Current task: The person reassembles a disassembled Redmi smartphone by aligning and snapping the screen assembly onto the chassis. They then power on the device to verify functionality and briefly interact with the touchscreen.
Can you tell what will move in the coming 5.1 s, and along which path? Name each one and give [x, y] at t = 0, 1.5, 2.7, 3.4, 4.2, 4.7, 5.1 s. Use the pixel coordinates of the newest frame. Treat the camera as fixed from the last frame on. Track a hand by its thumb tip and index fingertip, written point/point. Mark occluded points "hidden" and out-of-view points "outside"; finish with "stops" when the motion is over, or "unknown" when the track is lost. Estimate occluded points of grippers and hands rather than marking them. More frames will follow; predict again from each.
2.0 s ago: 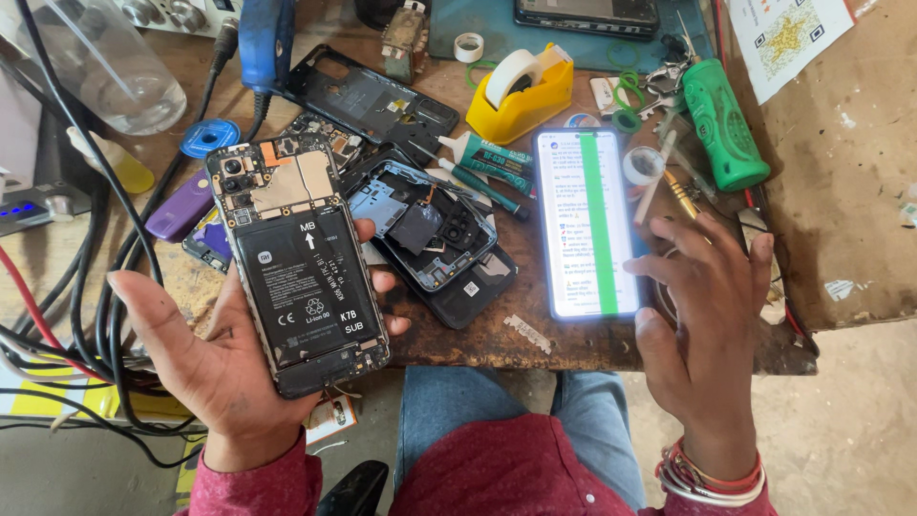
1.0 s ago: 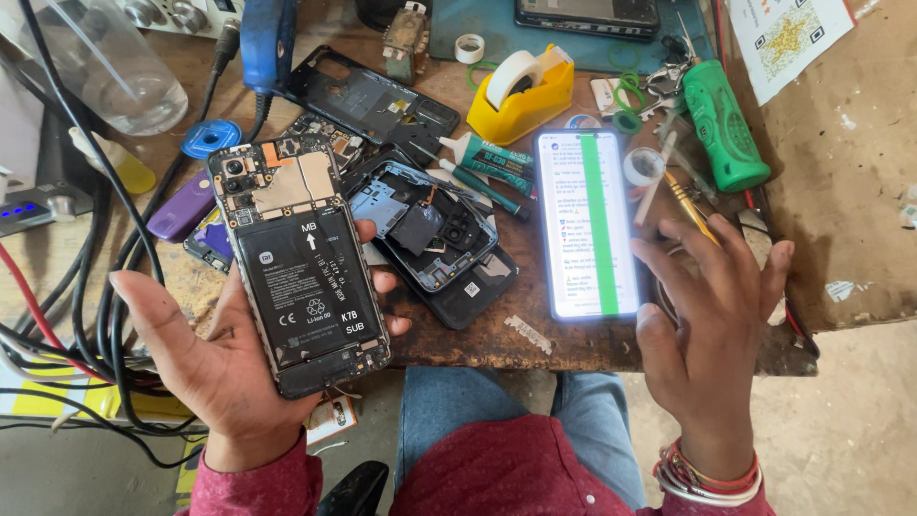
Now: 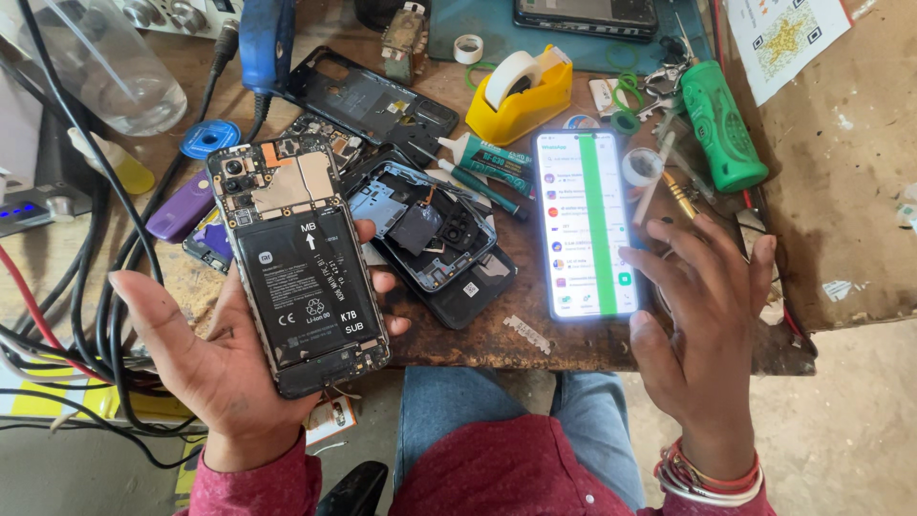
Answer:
right hand: [637, 309]/[629, 253] [622, 300]/[677, 207] [620, 311]/[624, 255] [619, 304]/[637, 250] [622, 306]/[639, 239] stops

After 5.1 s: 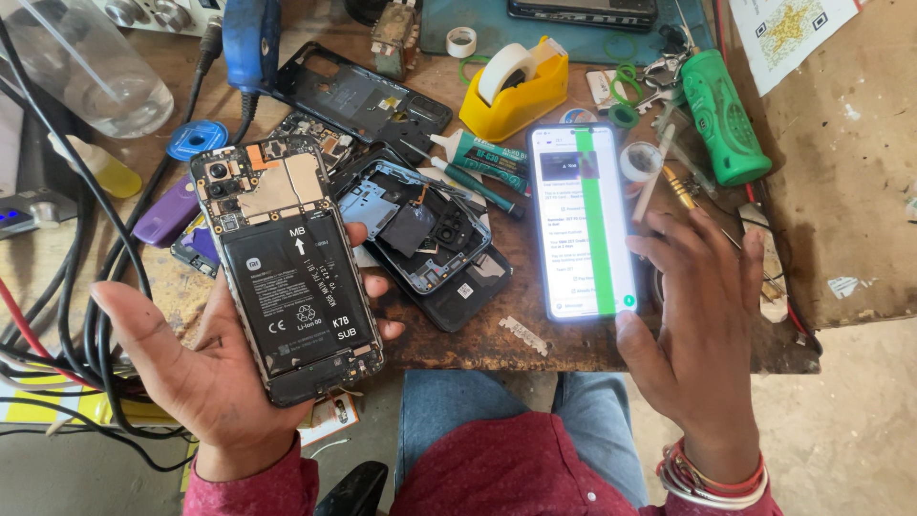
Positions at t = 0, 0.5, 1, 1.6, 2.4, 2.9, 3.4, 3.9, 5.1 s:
Redmi smartphone with exposed battery: [287, 269] [287, 269] [286, 270] [287, 269] [287, 269] [288, 268] [288, 270] [287, 270] [242, 301]
left hand: [66, 295]/[302, 207] [68, 295]/[302, 208] [68, 294]/[300, 206] [67, 294]/[300, 203] [68, 296]/[300, 208] [69, 291]/[299, 200] [69, 293]/[301, 206] [69, 293]/[300, 205] [211, 327]/[229, 267]
right hand: [622, 309]/[638, 239] [621, 311]/[635, 232] [620, 308]/[634, 233] [619, 310]/[632, 231] [619, 315]/[626, 241] [622, 310]/[634, 231] [615, 311]/[624, 236] [619, 312]/[626, 238] [634, 337]/[645, 291]

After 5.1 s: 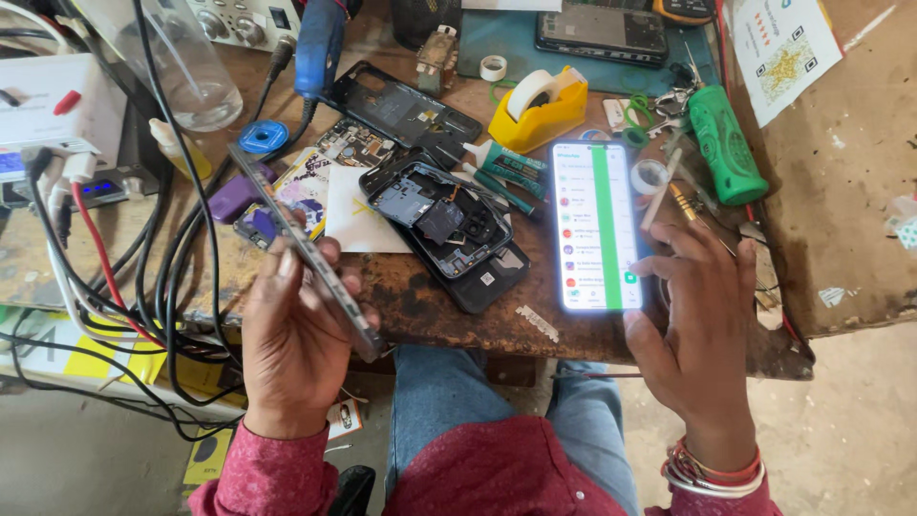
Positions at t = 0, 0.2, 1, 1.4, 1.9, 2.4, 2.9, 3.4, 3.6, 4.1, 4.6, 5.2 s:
Redmi smartphone with exposed battery: [305, 254] [321, 254] [332, 258] [327, 254] [327, 258] [374, 296] [336, 426] [416, 435] [427, 439] [436, 442] [412, 422] [415, 392]
left hand: [280, 271]/[297, 226] [298, 269]/[297, 229] [305, 266]/[301, 224] [302, 266]/[299, 224] [302, 271]/[299, 228] [371, 322]/[335, 247] [281, 437]/[303, 395] [429, 440]/[428, 389] [447, 448]/[446, 407] [458, 454]/[460, 417] [444, 404]/[443, 367] [298, 305]/[387, 264]
right hand: [632, 310]/[643, 270] [627, 309]/[639, 266] [605, 309]/[614, 257] [608, 309]/[616, 242] [486, 381]/[479, 280] [436, 401]/[447, 339] [414, 487]/[428, 454] [494, 481]/[485, 456] [493, 485]/[485, 467] [496, 488]/[497, 465] [515, 433]/[484, 422] [444, 488]/[448, 398]

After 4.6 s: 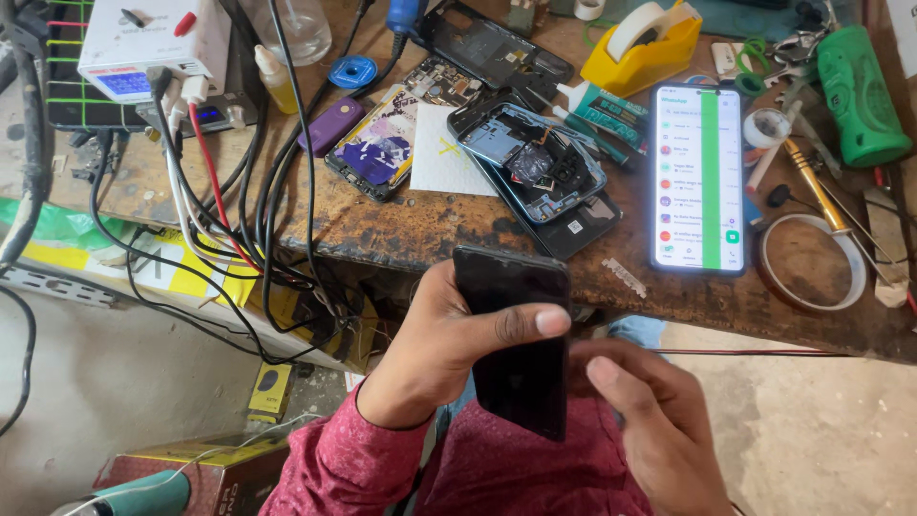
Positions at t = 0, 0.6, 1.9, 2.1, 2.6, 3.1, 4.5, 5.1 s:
Redmi smartphone with exposed battery: [516, 340] [508, 320] [532, 339] [534, 340] [500, 350] [449, 376] [461, 375] [463, 375]
left hand: [553, 323]/[548, 291] [412, 214]/[490, 188] [516, 406]/[526, 274] [511, 391]/[525, 277] [462, 419]/[498, 290] [412, 441]/[447, 334] [430, 416]/[457, 327] [436, 405]/[456, 327]
right hand: [604, 371]/[568, 361] [528, 416]/[528, 337] [585, 392]/[548, 343] [555, 408]/[544, 344] [556, 398]/[521, 349] [498, 400]/[462, 377] [494, 451]/[481, 378] [492, 452]/[478, 379]

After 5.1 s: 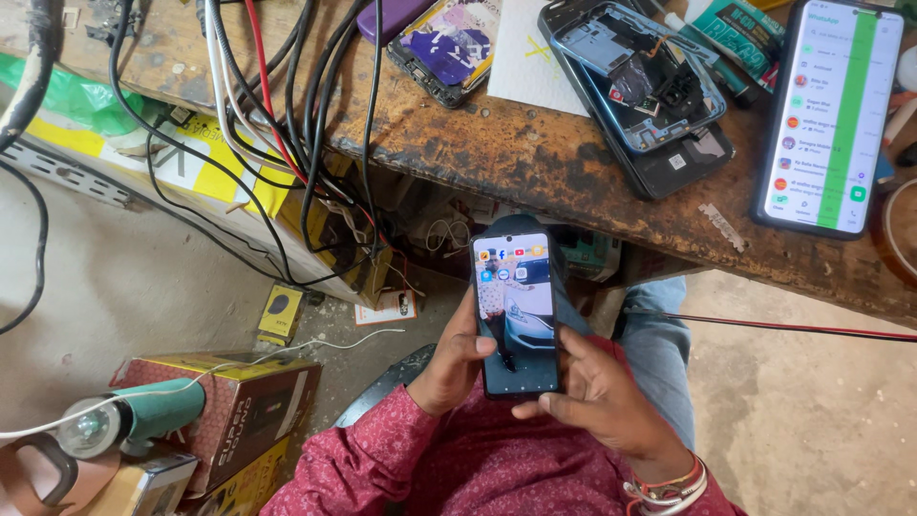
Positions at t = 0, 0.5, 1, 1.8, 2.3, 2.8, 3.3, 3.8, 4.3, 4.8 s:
Redmi smartphone with exposed battery: [516, 314] [514, 316] [517, 314] [518, 313] [515, 313] [517, 313] [517, 310] [513, 308] [473, 331] [480, 334]
left hand: [492, 340]/[509, 263] [490, 343]/[511, 264] [490, 341]/[516, 268] [492, 346]/[513, 268] [490, 345]/[512, 267] [492, 345]/[513, 270] [491, 345]/[511, 265] [514, 334]/[496, 260] [449, 309]/[503, 257] [453, 314]/[519, 265]
right hand: [540, 396]/[527, 321] [541, 393]/[528, 322] [545, 393]/[531, 319] [540, 398]/[527, 318] [541, 396]/[527, 319] [540, 389]/[524, 320] [543, 398]/[529, 318] [539, 392]/[538, 316] [549, 403]/[537, 351] [600, 372]/[586, 342]

